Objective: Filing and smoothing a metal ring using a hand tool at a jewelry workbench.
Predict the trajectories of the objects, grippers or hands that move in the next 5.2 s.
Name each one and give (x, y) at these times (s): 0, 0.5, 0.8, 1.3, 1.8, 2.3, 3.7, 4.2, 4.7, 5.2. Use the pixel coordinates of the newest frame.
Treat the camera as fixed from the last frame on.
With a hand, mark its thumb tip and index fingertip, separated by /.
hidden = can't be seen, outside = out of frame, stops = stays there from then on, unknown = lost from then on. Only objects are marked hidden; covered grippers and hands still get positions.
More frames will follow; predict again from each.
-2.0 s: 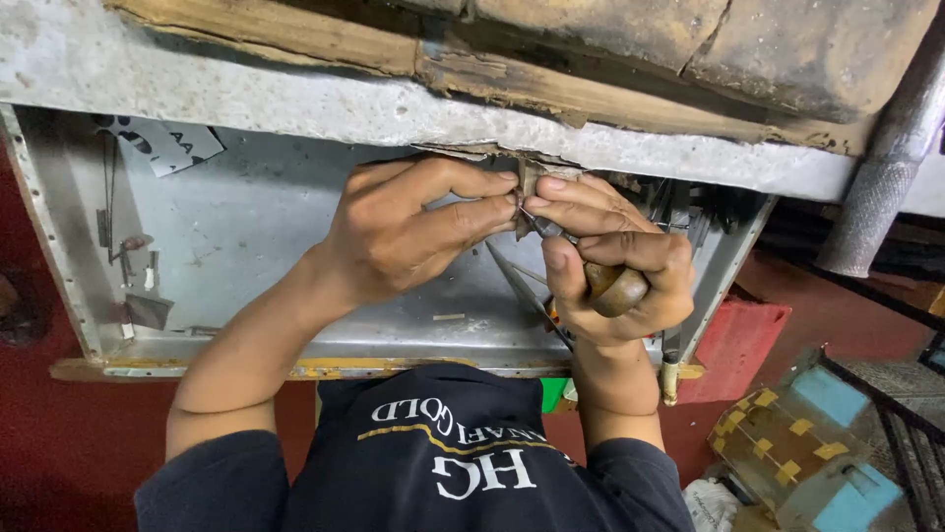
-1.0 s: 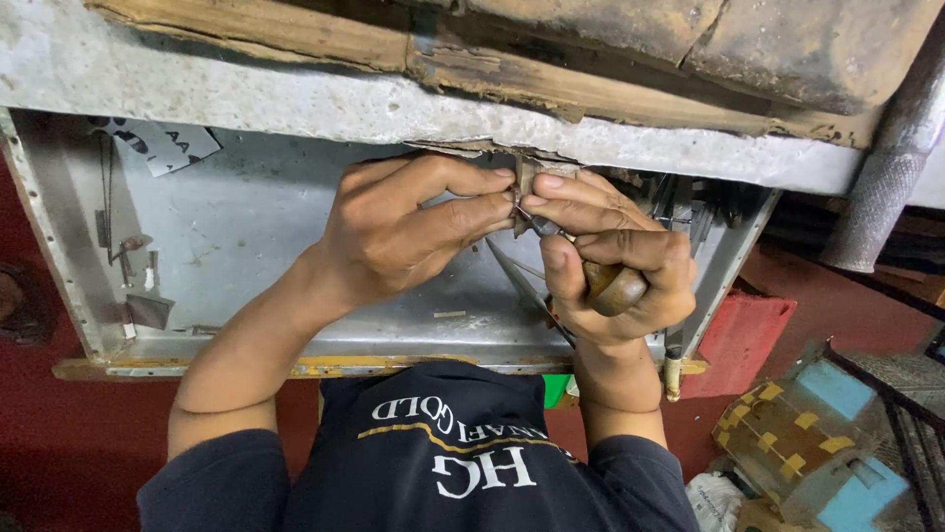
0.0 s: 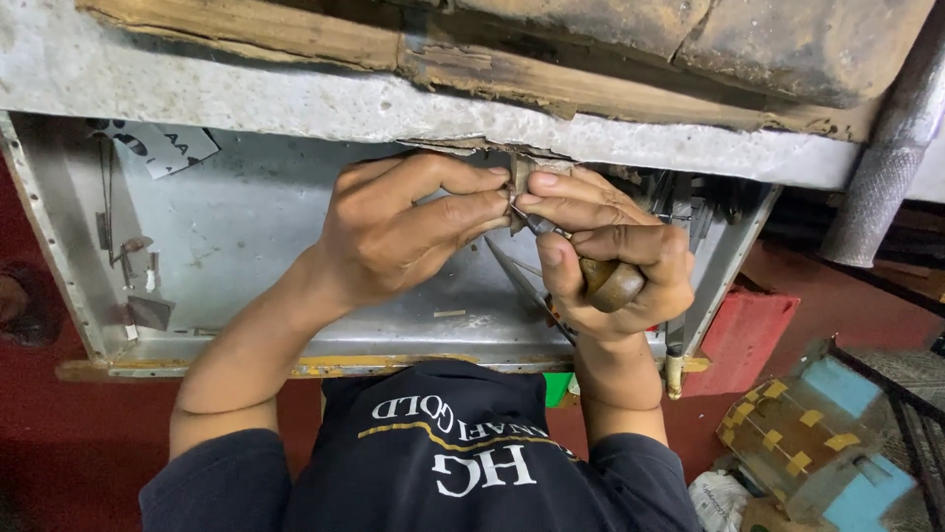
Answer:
wooden-handled hand tool: (598, 273) (599, 273) (597, 273) (597, 274) (597, 274) (598, 274) (601, 275) (601, 275) (612, 275) (621, 276)
left hand: (498, 213)/(513, 208) (500, 213)/(512, 206) (501, 213)/(513, 209) (498, 212)/(510, 207) (504, 214)/(505, 197) (504, 217)/(503, 194) (507, 219)/(504, 194) (505, 218)/(505, 195) (507, 214)/(516, 199) (517, 217)/(519, 197)
right hand: (541, 241)/(575, 243) (546, 241)/(580, 243) (540, 236)/(573, 242) (539, 237)/(572, 243) (551, 237)/(586, 245) (554, 240)/(592, 246) (555, 240)/(595, 247) (557, 242)/(598, 247) (557, 241)/(598, 247) (557, 243)/(610, 250)

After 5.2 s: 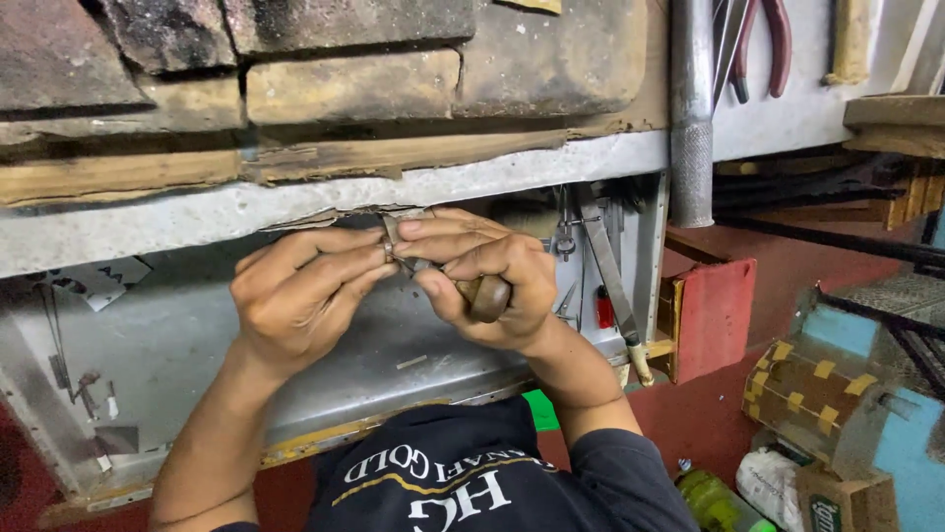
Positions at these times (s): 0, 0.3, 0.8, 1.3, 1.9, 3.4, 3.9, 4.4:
left hand: (391, 263)/(385, 247) (382, 255)/(390, 248) (384, 253)/(391, 246) (374, 259)/(385, 251) (372, 262)/(379, 252) (374, 263)/(383, 252) stops

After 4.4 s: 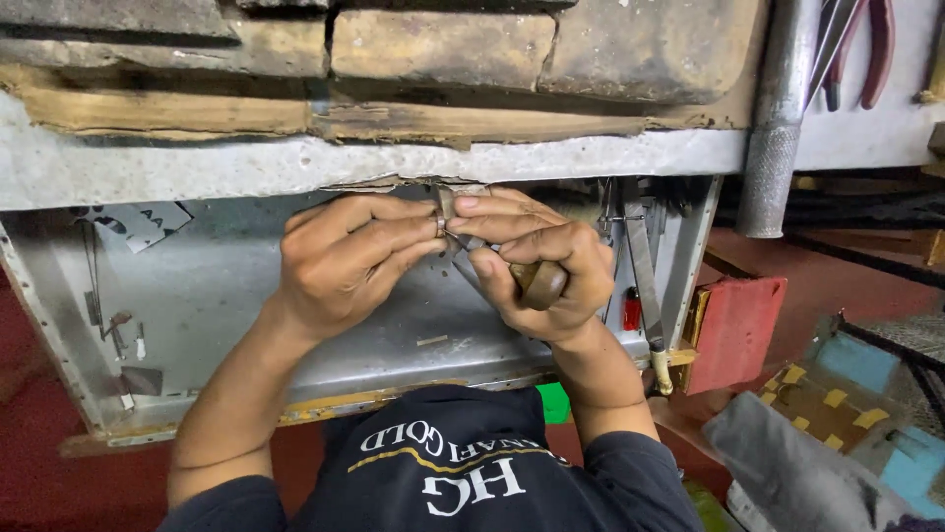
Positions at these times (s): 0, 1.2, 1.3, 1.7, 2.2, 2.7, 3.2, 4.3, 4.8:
right hand: (473, 254)/(501, 257) (477, 255)/(504, 252) (482, 252)/(509, 252) (488, 253)/(514, 252) (489, 255)/(521, 257) (489, 247)/(527, 247) (481, 251)/(517, 258) (475, 252)/(509, 259) (468, 250)/(506, 258)

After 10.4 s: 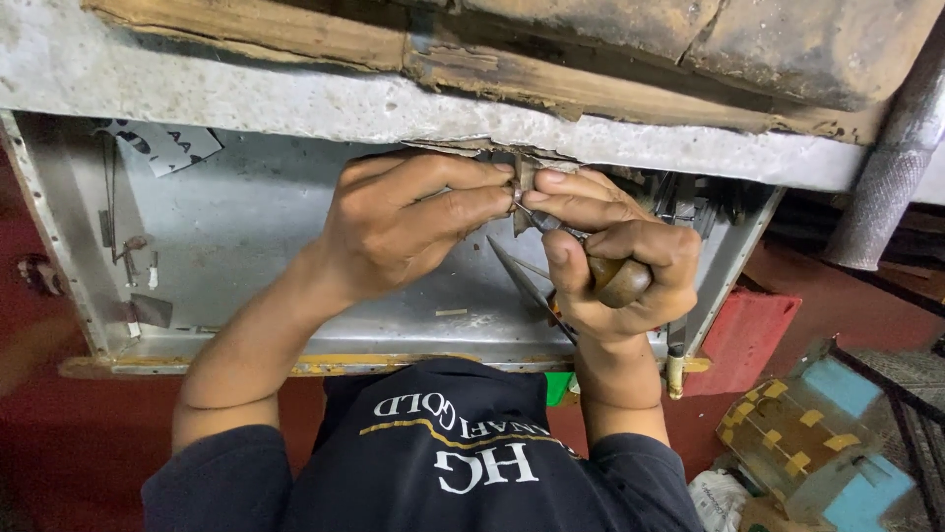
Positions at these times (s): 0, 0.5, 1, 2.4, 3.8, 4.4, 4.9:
right hand: (544, 235)/(585, 245) (560, 242)/(606, 249) (560, 238)/(595, 260) (559, 244)/(601, 246) (561, 242)/(608, 244) stops

